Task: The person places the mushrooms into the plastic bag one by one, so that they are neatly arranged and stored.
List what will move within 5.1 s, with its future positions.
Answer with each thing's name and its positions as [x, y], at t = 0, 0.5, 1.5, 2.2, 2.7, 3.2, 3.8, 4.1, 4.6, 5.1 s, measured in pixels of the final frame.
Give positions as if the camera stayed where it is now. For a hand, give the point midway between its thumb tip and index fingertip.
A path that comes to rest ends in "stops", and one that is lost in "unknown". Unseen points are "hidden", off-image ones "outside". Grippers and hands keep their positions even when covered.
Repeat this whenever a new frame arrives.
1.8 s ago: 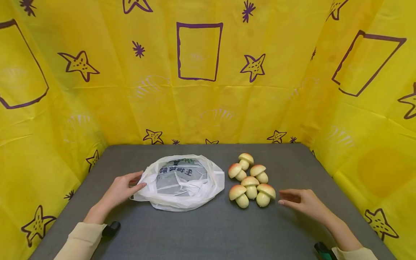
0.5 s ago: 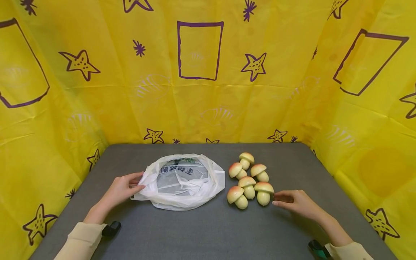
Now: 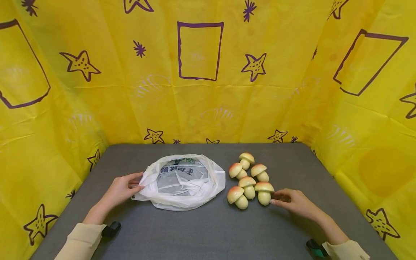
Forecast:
cream toy mushroom with orange cap: [264, 193] [264, 192] [265, 191] [266, 190] [268, 189] [269, 185] [266, 179] [264, 176] [258, 174] [250, 171]
right hand: [272, 200] [268, 201] [267, 200] [267, 198] [268, 197] [270, 193] [267, 188] [265, 186] [258, 183] [251, 180]

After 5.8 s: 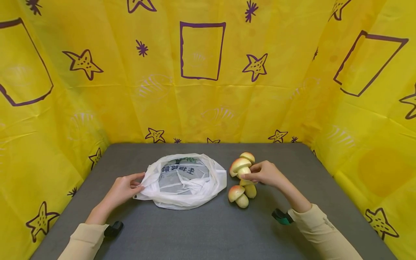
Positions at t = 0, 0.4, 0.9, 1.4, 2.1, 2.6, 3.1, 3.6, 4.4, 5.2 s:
cream toy mushroom with orange cap: [242, 168] [236, 166] [227, 165] [220, 163] [211, 162] [204, 162] [198, 161] [190, 162] [181, 162] [178, 162]
right hand: [244, 179] [238, 178] [227, 175] [221, 174] [211, 172] [203, 170] [197, 170] [189, 170] [179, 171] [175, 168]

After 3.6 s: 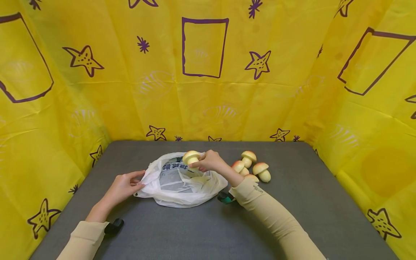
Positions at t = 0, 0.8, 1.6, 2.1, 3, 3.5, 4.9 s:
cream toy mushroom with orange cap: [192, 160] [182, 161] [179, 160] [177, 163] [174, 166] stops
right hand: [190, 169] [180, 169] [176, 167] [175, 168] [174, 170] [174, 169] [191, 164]

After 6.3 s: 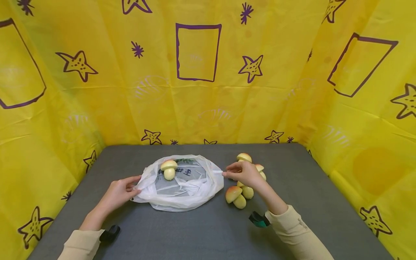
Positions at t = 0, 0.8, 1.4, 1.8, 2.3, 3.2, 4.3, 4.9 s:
cream toy mushroom with orange cap: [261, 171] [261, 171] [261, 171] [261, 171] [257, 173] [256, 173] [256, 168] [252, 166]
right hand: [222, 174] [248, 171] [261, 172] [264, 174] [260, 175] [258, 176] [257, 172] [252, 171]

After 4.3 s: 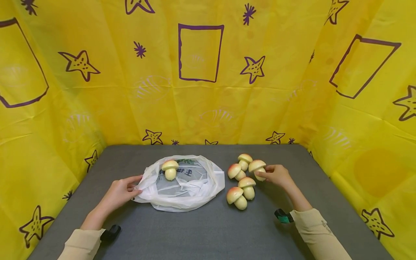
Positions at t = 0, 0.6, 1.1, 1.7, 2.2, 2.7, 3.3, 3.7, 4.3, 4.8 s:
cream toy mushroom with orange cap: [258, 169] [254, 167] [246, 166] [238, 163] [232, 162] [226, 160] [219, 159] [213, 159] [205, 158] [199, 160]
right hand: [258, 173] [253, 171] [246, 170] [238, 169] [233, 168] [226, 166] [218, 165] [213, 165] [204, 164] [198, 163]

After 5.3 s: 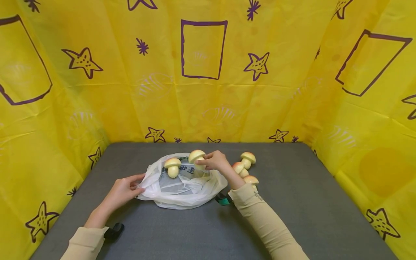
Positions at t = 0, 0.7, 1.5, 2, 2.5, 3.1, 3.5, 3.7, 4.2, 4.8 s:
cream toy mushroom with orange cap: [198, 160] [194, 160] [191, 164] [189, 166] stops
right hand: [197, 161] [193, 164] [190, 166] [188, 170] [186, 171] [188, 172] [192, 166] [195, 166] [207, 164] [219, 166]

